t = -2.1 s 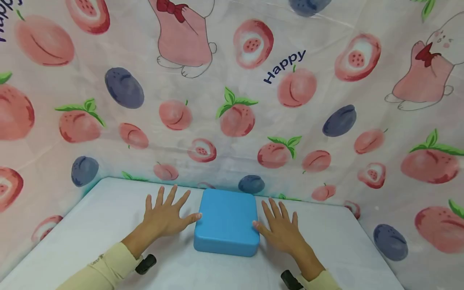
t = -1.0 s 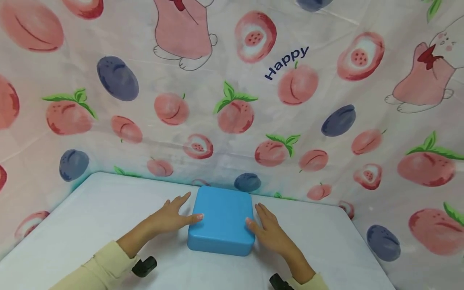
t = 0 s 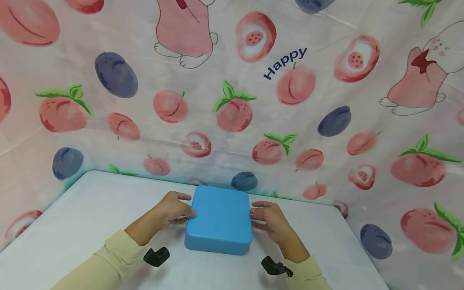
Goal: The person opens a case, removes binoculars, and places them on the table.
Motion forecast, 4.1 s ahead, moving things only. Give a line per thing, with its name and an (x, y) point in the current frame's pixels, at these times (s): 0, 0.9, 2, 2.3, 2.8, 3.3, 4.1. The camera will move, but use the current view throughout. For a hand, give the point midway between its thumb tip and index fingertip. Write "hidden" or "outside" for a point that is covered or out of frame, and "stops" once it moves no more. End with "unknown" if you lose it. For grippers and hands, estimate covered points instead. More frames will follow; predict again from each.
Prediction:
blue square case lid: (220, 213) (219, 213) (221, 210) (220, 212) (219, 210) (215, 206) (190, 203)
left hand: (195, 205) (194, 209) (196, 207) (194, 208) (194, 205) (188, 199) (161, 196)
right hand: (253, 207) (248, 216) (249, 215) (249, 215) (247, 210) (245, 201) (225, 198)

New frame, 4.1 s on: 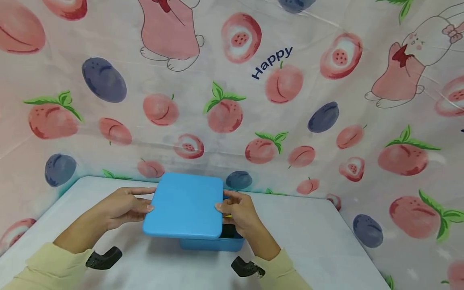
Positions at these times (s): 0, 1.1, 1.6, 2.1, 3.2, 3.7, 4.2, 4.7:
blue square case lid: (186, 204) (153, 203) (143, 204) (136, 204) (123, 204) (119, 207) (115, 211) (113, 215)
left hand: (156, 198) (123, 197) (112, 197) (104, 199) (92, 200) (89, 203) (87, 206) unknown
right hand: (220, 197) (190, 194) (182, 194) (174, 194) (161, 195) (157, 199) (156, 201) (155, 204)

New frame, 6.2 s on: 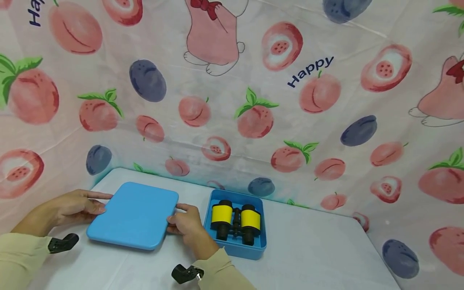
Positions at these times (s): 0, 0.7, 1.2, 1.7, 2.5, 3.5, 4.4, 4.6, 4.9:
left hand: (115, 205) (111, 206) (108, 207) (111, 197) (170, 191) (215, 196) (210, 207) stops
right hand: (173, 211) (170, 213) (170, 216) (171, 208) (196, 193) (239, 198) (231, 219) stops

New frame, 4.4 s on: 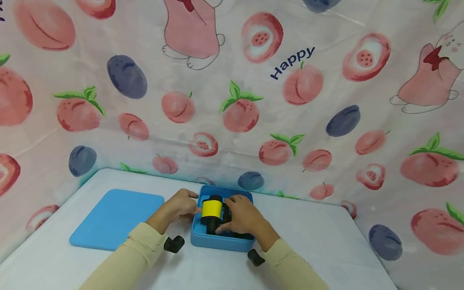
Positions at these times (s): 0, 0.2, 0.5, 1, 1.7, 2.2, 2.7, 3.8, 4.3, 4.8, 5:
yellow and black binoculars: (225, 215) (225, 215) (226, 215) (226, 215) (225, 214) (228, 208) (229, 205) (243, 200) (251, 199) (258, 199) (260, 199)
right hand: (221, 214) (222, 216) (222, 217) (222, 217) (221, 215) (224, 210) (226, 206) (240, 201) (247, 199) (254, 199) (257, 200)

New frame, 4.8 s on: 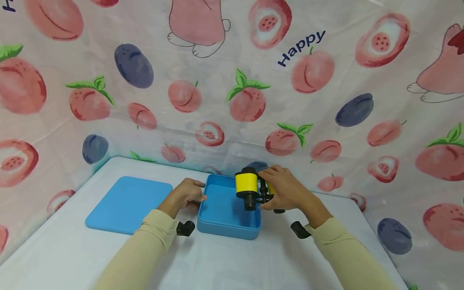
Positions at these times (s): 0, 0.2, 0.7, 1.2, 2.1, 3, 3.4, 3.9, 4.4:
yellow and black binoculars: (263, 189) (265, 189) (271, 190) (277, 190) (289, 192) (300, 189) (305, 191) (308, 194) (308, 197)
right hand: (259, 190) (262, 190) (267, 189) (273, 190) (285, 191) (297, 190) (301, 192) (303, 195) (304, 198)

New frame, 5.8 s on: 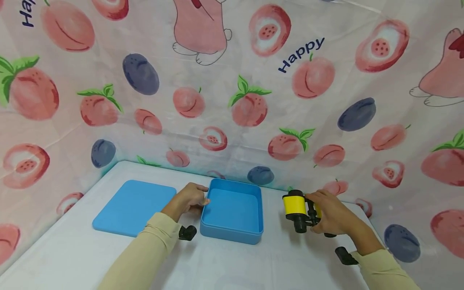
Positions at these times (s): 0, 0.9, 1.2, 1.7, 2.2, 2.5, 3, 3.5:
yellow and black binoculars: (311, 212) (308, 217) (307, 217) (304, 219) (303, 221) stops
right hand: (307, 212) (304, 217) (304, 218) (301, 219) (300, 221) stops

